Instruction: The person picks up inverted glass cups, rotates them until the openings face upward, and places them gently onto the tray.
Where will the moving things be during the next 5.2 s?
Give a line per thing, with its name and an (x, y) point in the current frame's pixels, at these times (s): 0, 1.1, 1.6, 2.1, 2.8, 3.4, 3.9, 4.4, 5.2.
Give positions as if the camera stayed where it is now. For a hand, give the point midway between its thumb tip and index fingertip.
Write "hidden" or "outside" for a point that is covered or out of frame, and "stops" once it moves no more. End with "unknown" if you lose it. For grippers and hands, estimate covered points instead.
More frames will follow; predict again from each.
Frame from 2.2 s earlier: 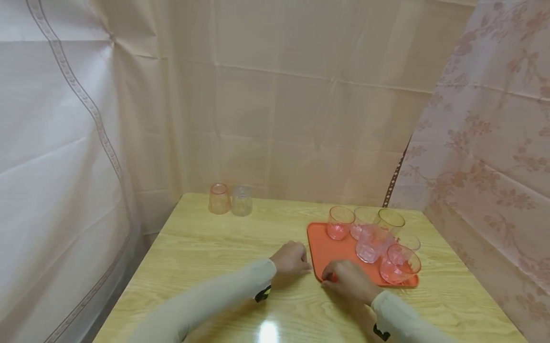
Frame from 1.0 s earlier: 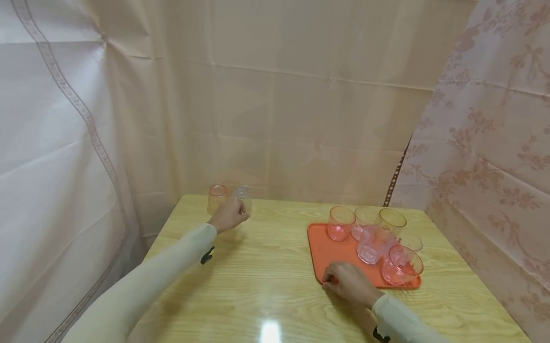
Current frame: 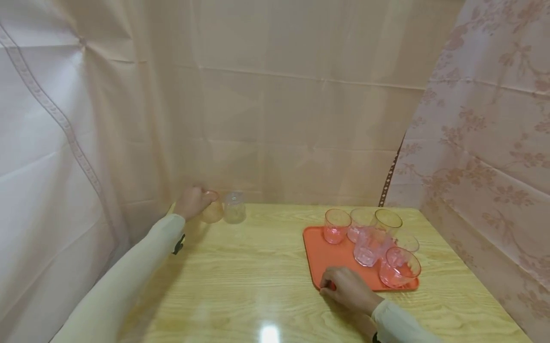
small pink glass cup: (211, 207) (212, 205) (211, 207) (210, 208) (213, 213) (214, 221) (224, 229) (236, 236) (253, 241)
left hand: (217, 197) (216, 195) (219, 199) (218, 202) (216, 210) (213, 214) (223, 221) (234, 228) (250, 230)

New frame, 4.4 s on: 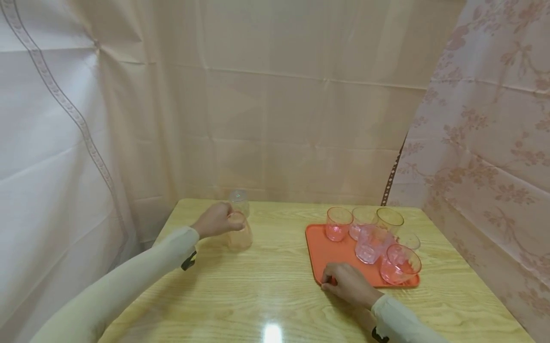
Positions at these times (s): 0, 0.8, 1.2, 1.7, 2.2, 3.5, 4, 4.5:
small pink glass cup: (239, 232) (255, 236) (263, 239) (273, 244) (277, 247) (286, 248) (293, 246) (308, 241)
left hand: (238, 224) (252, 226) (255, 230) (262, 236) (265, 240) (272, 246) (278, 249) (283, 262)
right hand: (323, 286) (323, 286) (321, 283) (314, 270) (301, 265) (301, 251) (307, 245) (319, 242)

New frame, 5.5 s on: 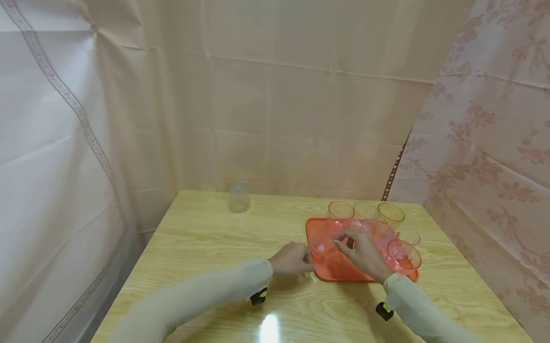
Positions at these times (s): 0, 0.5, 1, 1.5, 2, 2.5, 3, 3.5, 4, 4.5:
right hand: (334, 242) (339, 243) (341, 242) (332, 237) (327, 235) (326, 234) (329, 234) (331, 247) (325, 269) (322, 279)

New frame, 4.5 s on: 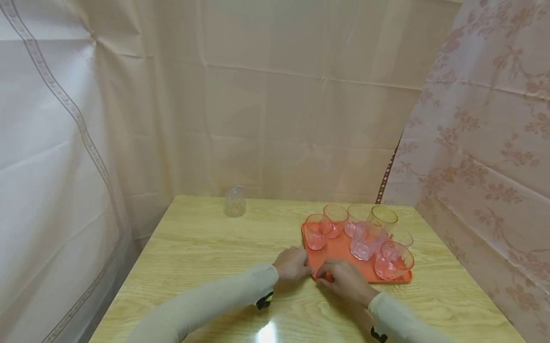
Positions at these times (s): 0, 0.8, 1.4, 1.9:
left hand: (309, 273) (282, 247) (250, 210) (233, 202)

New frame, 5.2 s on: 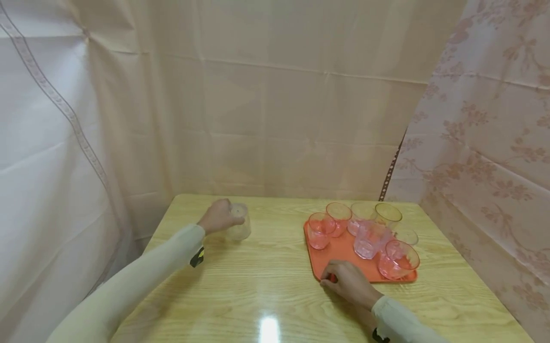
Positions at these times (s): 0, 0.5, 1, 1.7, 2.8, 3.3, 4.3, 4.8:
clear glass cup: (239, 222) (246, 232) (258, 241) (271, 247) (287, 246) (289, 250) (321, 252) (336, 251)
left hand: (239, 218) (248, 226) (259, 235) (268, 239) (274, 246) (277, 258) (293, 269) (304, 273)
right hand: (322, 282) (321, 282) (322, 282) (314, 275) (303, 248) (304, 249) (332, 257) (346, 255)

